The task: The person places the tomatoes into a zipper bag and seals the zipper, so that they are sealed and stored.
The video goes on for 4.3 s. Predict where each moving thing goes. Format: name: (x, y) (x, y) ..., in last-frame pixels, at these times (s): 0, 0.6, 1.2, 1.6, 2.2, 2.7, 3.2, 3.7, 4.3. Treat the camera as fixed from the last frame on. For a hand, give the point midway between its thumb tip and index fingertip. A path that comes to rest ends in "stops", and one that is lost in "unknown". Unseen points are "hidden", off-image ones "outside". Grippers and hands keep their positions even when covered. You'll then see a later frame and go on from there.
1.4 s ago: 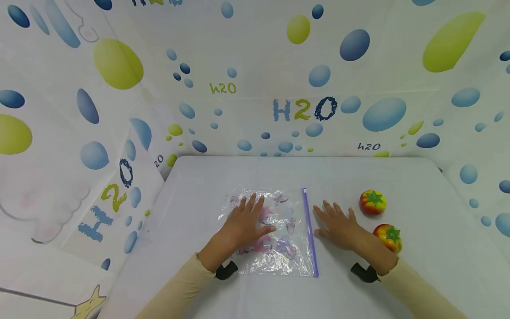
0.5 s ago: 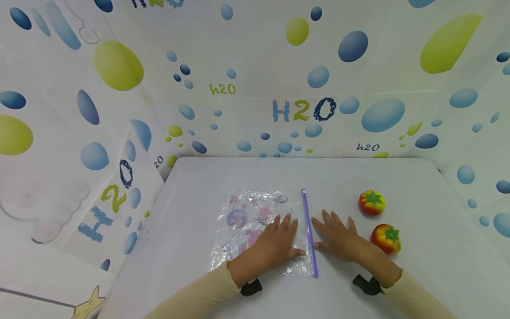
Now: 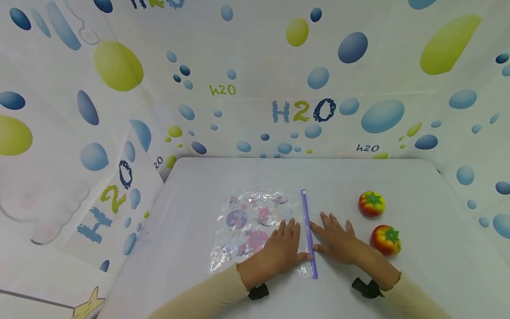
clear zipper bag with purple zip: (265, 234) (265, 234) (265, 234) (264, 233) (262, 229) (262, 225) stops
left hand: (298, 240) (299, 239) (300, 240) (297, 239) (286, 235) (277, 231) (276, 228) (272, 228) (267, 228)

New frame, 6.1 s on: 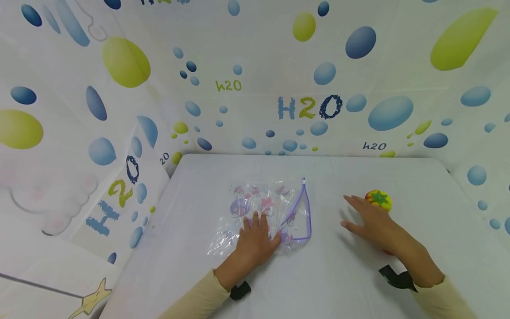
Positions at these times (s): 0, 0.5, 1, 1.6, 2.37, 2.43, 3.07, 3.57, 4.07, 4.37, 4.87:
red and yellow tomato: (391, 240) (391, 240) (391, 240) (391, 240) (391, 240) (391, 240) (390, 239) (390, 239) (379, 231) (364, 225) (343, 217)
right hand: (336, 212) (361, 213) (381, 216) (394, 231) (393, 242) (393, 242) (392, 242) (392, 241) (381, 233) (368, 228) (344, 220)

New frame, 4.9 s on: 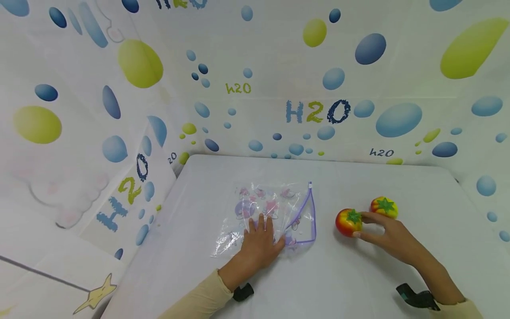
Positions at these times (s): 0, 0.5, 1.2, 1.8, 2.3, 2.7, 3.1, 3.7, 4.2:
red and yellow tomato: (349, 222) (331, 217) (316, 216) (308, 216) (303, 215) (300, 213) (298, 212) (293, 209) (290, 206)
right hand: (350, 226) (331, 218) (314, 218) (305, 217) (304, 218) (302, 221) (301, 219) (296, 218) (293, 218)

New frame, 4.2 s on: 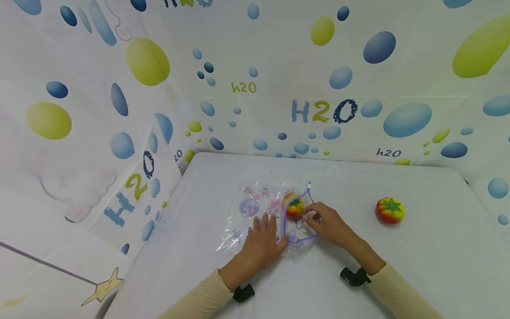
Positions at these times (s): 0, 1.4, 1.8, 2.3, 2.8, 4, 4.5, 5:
red and yellow tomato: (294, 206) (288, 202) (288, 202) (286, 201) (284, 200) (289, 200) stops
right hand: (297, 217) (291, 216) (290, 216) (288, 217) (285, 216) (309, 205) (333, 195) (359, 191)

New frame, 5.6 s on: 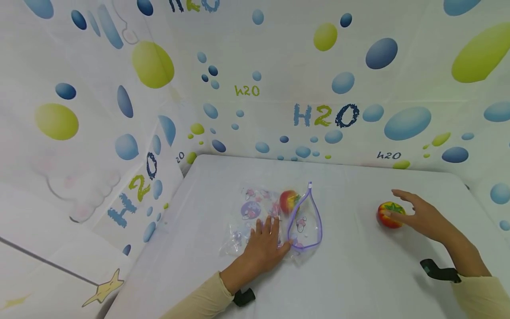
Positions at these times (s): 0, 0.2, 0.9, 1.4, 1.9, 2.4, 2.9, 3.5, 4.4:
red and yellow tomato: (391, 215) (391, 215) (391, 215) (391, 215) (392, 215) (389, 212) (374, 213) (350, 216) (326, 222)
right hand: (382, 203) (387, 206) (393, 215) (392, 217) (394, 217) (390, 213) (375, 213) (351, 216) (326, 221)

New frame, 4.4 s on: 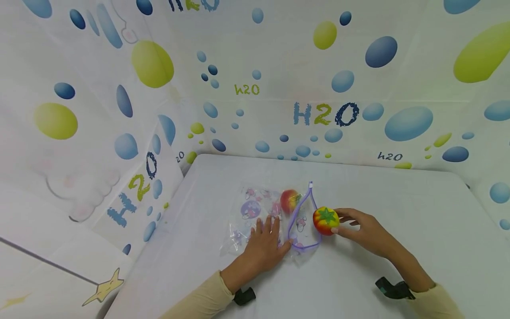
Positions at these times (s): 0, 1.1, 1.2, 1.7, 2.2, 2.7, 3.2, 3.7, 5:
clear zipper bag with purple zip: (273, 222) (272, 222) (272, 222) (272, 222) (273, 224) (274, 224) (276, 224) (277, 223) (280, 242)
red and yellow tomato: (326, 221) (302, 226) (301, 226) (301, 225) (305, 223) (307, 223) (307, 223) (307, 223) (307, 216)
left hand: (278, 230) (278, 231) (278, 231) (279, 231) (281, 230) (278, 223) (281, 189) (297, 183) (275, 188)
right hand: (327, 220) (302, 225) (302, 226) (303, 232) (307, 233) (312, 248) (309, 263) (307, 268) (324, 251)

